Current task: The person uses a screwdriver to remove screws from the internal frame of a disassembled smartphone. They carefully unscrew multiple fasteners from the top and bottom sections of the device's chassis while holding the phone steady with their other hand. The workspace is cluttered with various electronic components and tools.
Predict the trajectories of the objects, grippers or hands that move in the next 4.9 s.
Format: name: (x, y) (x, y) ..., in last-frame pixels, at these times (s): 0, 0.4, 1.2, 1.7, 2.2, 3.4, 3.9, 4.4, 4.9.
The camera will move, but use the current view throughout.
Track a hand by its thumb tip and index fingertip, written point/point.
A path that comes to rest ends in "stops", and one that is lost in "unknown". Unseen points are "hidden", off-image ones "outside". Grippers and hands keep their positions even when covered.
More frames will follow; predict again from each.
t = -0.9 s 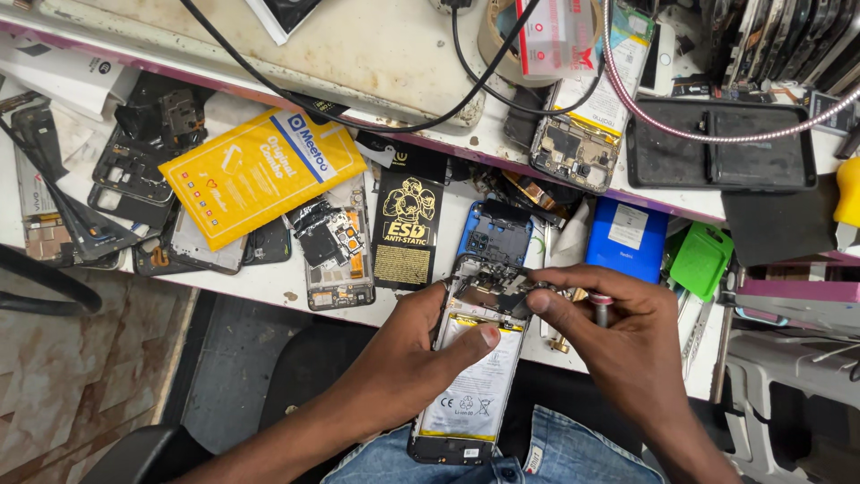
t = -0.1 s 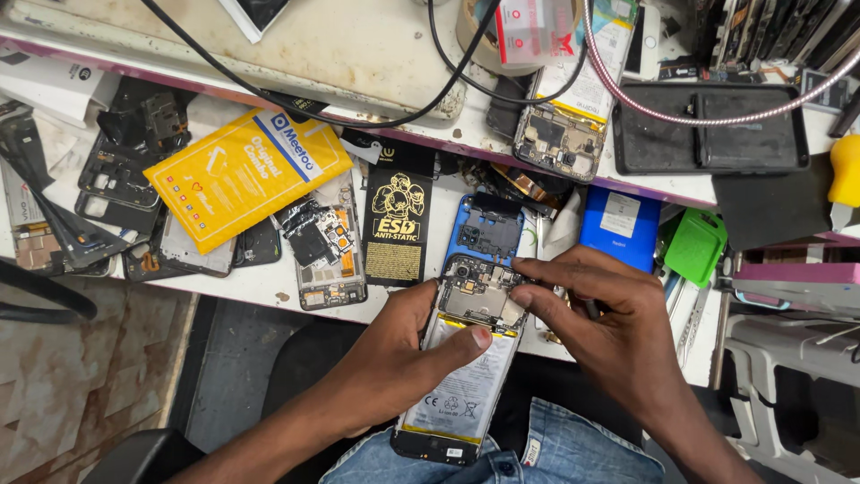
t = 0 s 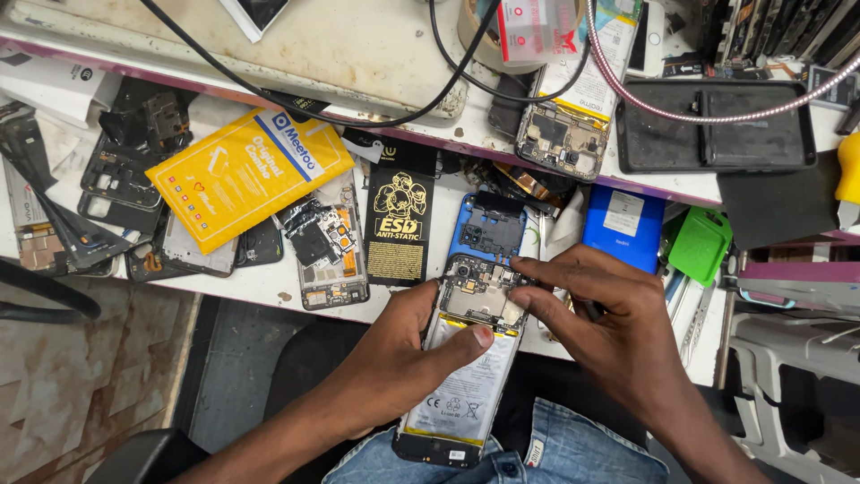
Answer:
opened smartphone with exposed battery and circuit board: (465, 360) (465, 358) (500, 333) (502, 336) (471, 373) (457, 366) (465, 358) (445, 355) (450, 353)
silver screwdriver with pink cap: (593, 311) (581, 314) (604, 338) (605, 339) (587, 338) (579, 340) (581, 334) (593, 276) (600, 271)
left hand: (489, 334)/(494, 315) (474, 301)/(487, 333) (501, 348)/(499, 352) (501, 352)/(502, 350) (502, 335)/(514, 322) (478, 317)/(490, 318) (482, 324)/(493, 314) (457, 296)/(472, 293) (474, 325)/(478, 311)
right hand: (519, 301)/(517, 263) (521, 315)/(515, 292) (527, 357)/(535, 339) (530, 357)/(538, 339) (526, 322)/(525, 314) (521, 336)/(521, 320) (525, 341)/(529, 322) (638, 239)/(604, 252) (624, 264)/(629, 258)

